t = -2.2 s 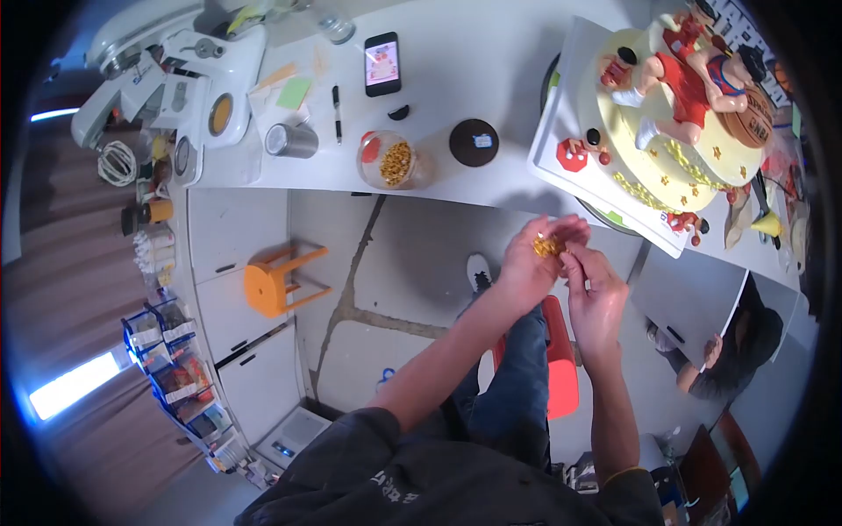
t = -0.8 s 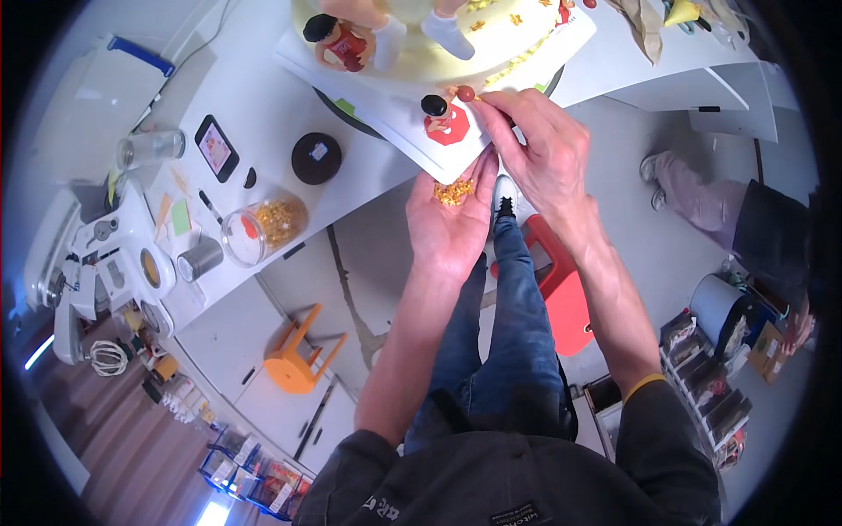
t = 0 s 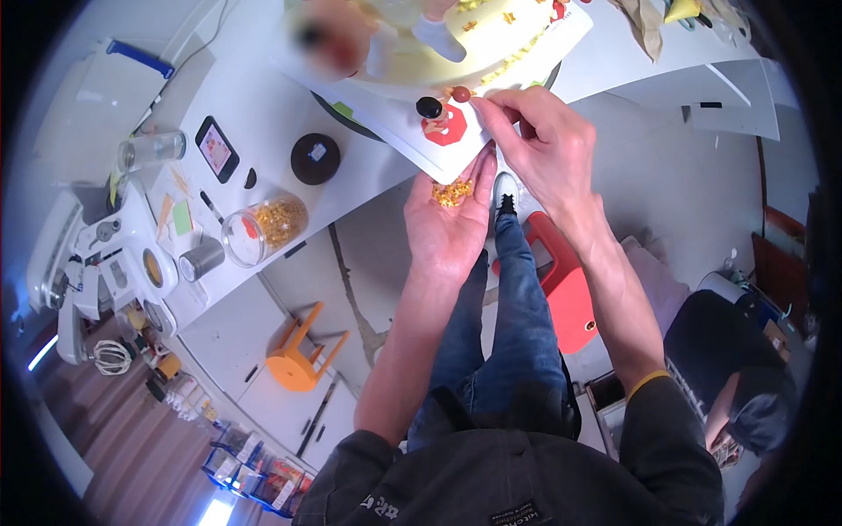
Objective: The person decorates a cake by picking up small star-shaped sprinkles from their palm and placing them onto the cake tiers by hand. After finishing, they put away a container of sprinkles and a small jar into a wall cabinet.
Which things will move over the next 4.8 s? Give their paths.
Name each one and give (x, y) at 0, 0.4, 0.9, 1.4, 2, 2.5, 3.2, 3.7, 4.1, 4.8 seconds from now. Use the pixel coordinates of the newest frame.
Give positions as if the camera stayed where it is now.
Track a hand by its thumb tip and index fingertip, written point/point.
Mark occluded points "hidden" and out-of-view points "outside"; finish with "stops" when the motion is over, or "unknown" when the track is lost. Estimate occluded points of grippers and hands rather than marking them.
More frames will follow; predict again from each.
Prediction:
handful of gold star sprinkles: (451, 193) (451, 194) (461, 201) (460, 197) (453, 193) (450, 195) (456, 189) (454, 190) (464, 199) (471, 191)
left hand: (426, 158)/(455, 131) (427, 159)/(451, 131) (447, 170)/(483, 152) (448, 164)/(481, 146) (430, 156)/(450, 154) (423, 161)/(456, 132) (430, 154)/(457, 125) (430, 154)/(457, 126) (458, 166)/(495, 151) (452, 160)/(490, 141)
right hand: (485, 107)/(494, 100) (486, 103)/(495, 98) (469, 209)/(467, 191) (474, 194)/(468, 184) (497, 154)/(500, 137) (476, 115)/(479, 98) (474, 98)/(479, 81) (482, 119)/(490, 113) (480, 207)/(473, 193) (511, 167)/(504, 150)

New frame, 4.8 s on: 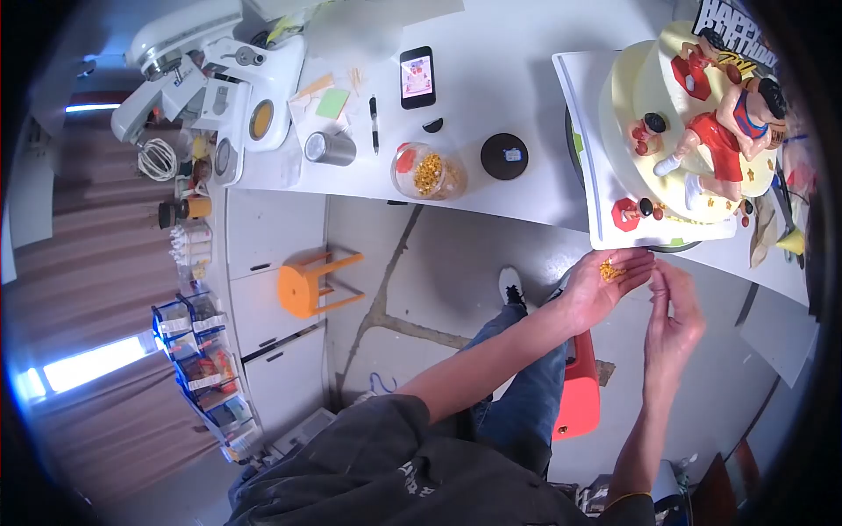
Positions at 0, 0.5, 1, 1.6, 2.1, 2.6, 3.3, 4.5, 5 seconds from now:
handful of gold star sprinkles: (609, 271) (608, 268) (608, 267) (606, 267) (609, 272) (624, 269) (624, 264) (621, 276) (629, 282)
left hand: (614, 242)/(642, 249) (613, 241)/(635, 244) (612, 234)/(639, 248) (606, 231)/(632, 247) (622, 245)/(648, 258) (631, 239)/(654, 248) (631, 237)/(637, 252) (630, 244)/(656, 259) (643, 251)/(666, 266)
right hand: (658, 277)/(661, 265) (708, 256)/(711, 245) (707, 234)/(710, 223) (696, 263)/(703, 253) (620, 293)/(622, 282) (680, 276)/(684, 268) (675, 239)/(681, 238) (641, 297)/(643, 282) (643, 305)/(647, 296)

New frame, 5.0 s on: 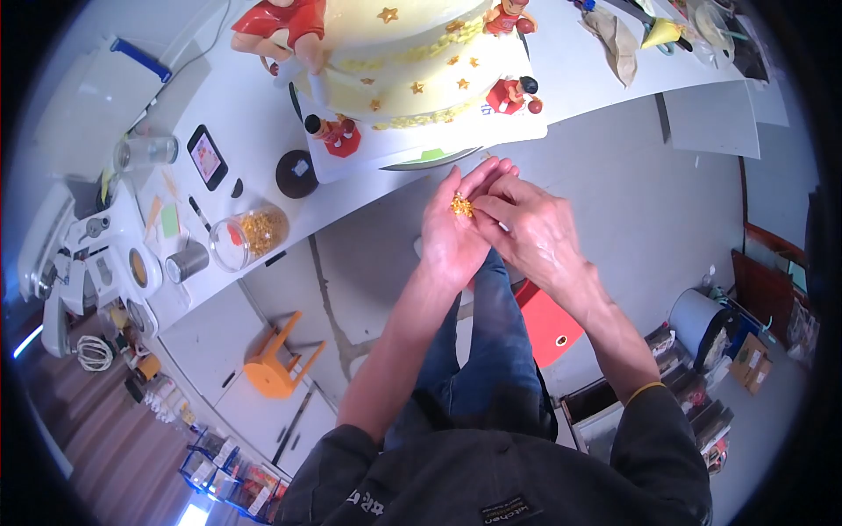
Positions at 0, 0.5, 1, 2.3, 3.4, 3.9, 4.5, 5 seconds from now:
left hand: (452, 167)/(496, 160) (451, 167)/(492, 155) (438, 165)/(476, 151) (434, 165)/(471, 149) (440, 165)/(478, 154) (435, 164)/(468, 149) (466, 172)/(509, 169) (461, 169)/(501, 162)
right hand: (488, 219)/(484, 209) (485, 215)/(482, 204) (508, 120)/(512, 106) (501, 117)/(508, 107) (554, 131)/(550, 115) (528, 97)/(521, 85) (494, 224)/(490, 208) (517, 211)/(503, 192)

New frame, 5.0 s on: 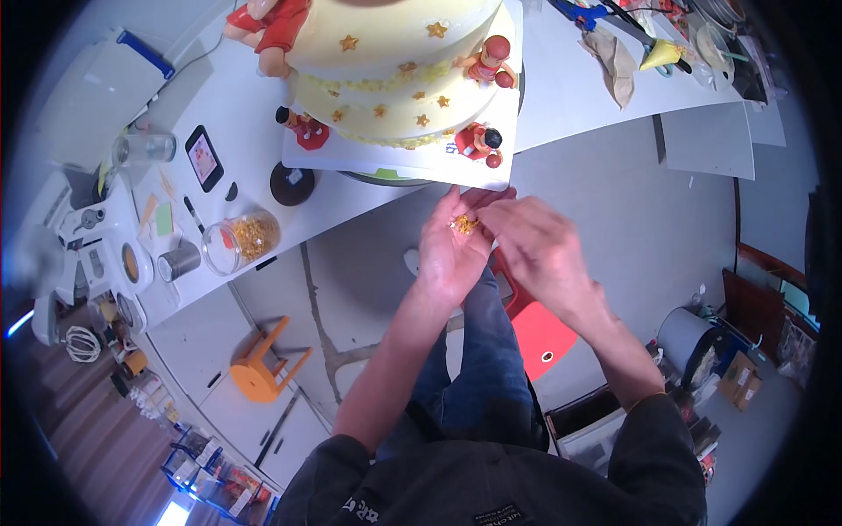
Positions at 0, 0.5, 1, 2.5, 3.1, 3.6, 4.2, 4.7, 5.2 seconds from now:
handful of gold star sprinkles: (463, 225) (460, 221) (460, 222) hidden (443, 243) (433, 250) (426, 250) (428, 250) hidden
left hand: (451, 187)/(491, 182) (446, 183)/(480, 172) (445, 183)/(479, 172) (427, 208)/(464, 205) (423, 209)/(461, 203) (412, 219)/(448, 213) (402, 221)/(439, 214) (404, 219)/(442, 213) (410, 219)/(458, 210)
right hand: (503, 232)/(490, 213) (514, 126)/(515, 114) (498, 118)/(503, 109) (439, 254)/(431, 242) (463, 255)/(454, 241) (532, 15)/(526, 2) outside outside (436, 274)/(425, 255)

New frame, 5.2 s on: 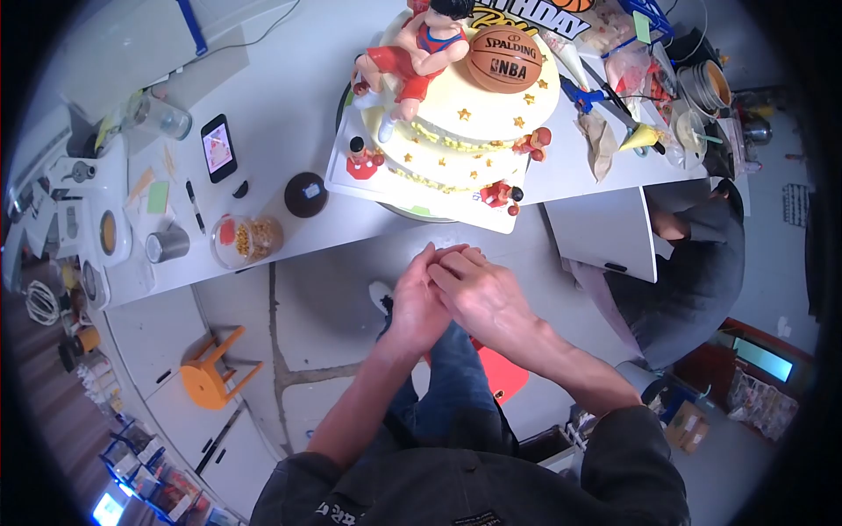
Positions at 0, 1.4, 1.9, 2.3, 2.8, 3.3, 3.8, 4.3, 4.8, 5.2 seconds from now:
handful of gold star sprinkles: hidden (429, 282) (419, 267) (411, 255) (402, 242) (413, 247) (424, 252) (434, 256) (443, 240) (462, 246)
left hand: (427, 249)/(467, 247) (412, 251)/(448, 253) (417, 252)/(453, 255) (414, 258)/(450, 261) (377, 219)/(408, 208) (435, 241)/(469, 238) (435, 258)/(464, 256) (419, 230)/(439, 225) (424, 216)/(447, 205) (451, 224)/(478, 216)
right hand: (448, 295)/(443, 277) (514, 114)/(517, 105) (437, 298)/(428, 281) (429, 304)/(422, 288) (456, 294)/(455, 283) (444, 285)/(439, 273) (447, 300)/(445, 288) (512, 262)/(509, 254) (552, 218)/(560, 202) (480, 260)/(483, 244)

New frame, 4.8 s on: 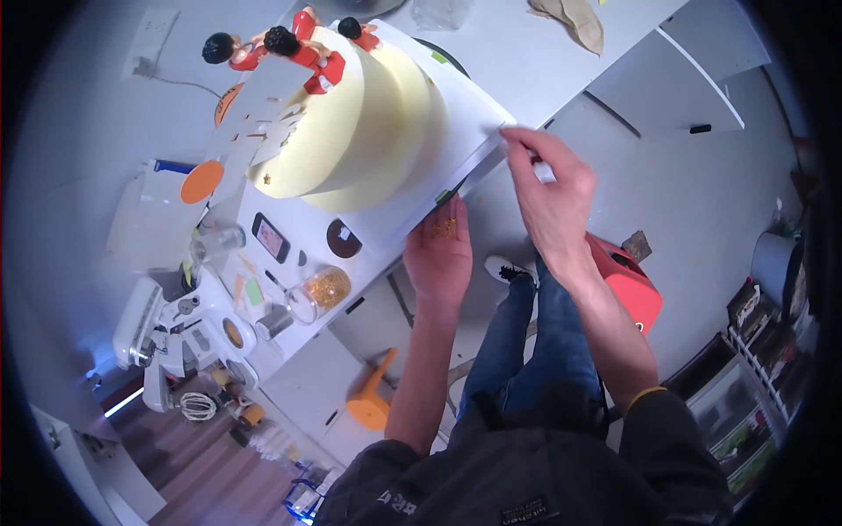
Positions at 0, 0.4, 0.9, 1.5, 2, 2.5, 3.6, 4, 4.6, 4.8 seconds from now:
handful of gold star sprinkles: (443, 227) (466, 222) (470, 219) (443, 234) (460, 234) (446, 225) (475, 211) (471, 207) (473, 217) (472, 219)
left hand: (413, 216)/(427, 195) (443, 208)/(466, 185) (446, 200)/(468, 177) (414, 224)/(429, 201) (442, 215)/(456, 195) (421, 210)/(427, 193) (449, 192)/(470, 172) (437, 192)/(458, 167) (456, 195)/(485, 174) (456, 197)/(483, 176)
right hand: (511, 152)/(510, 128) (481, 231)/(476, 214) (491, 211)/(489, 204) (491, 205)/(490, 194) (474, 229)/(468, 217) (561, 124)/(557, 111) (503, 177)/(500, 168) (506, 132)/(503, 118) (490, 223)/(482, 210) (487, 224)/(480, 208)

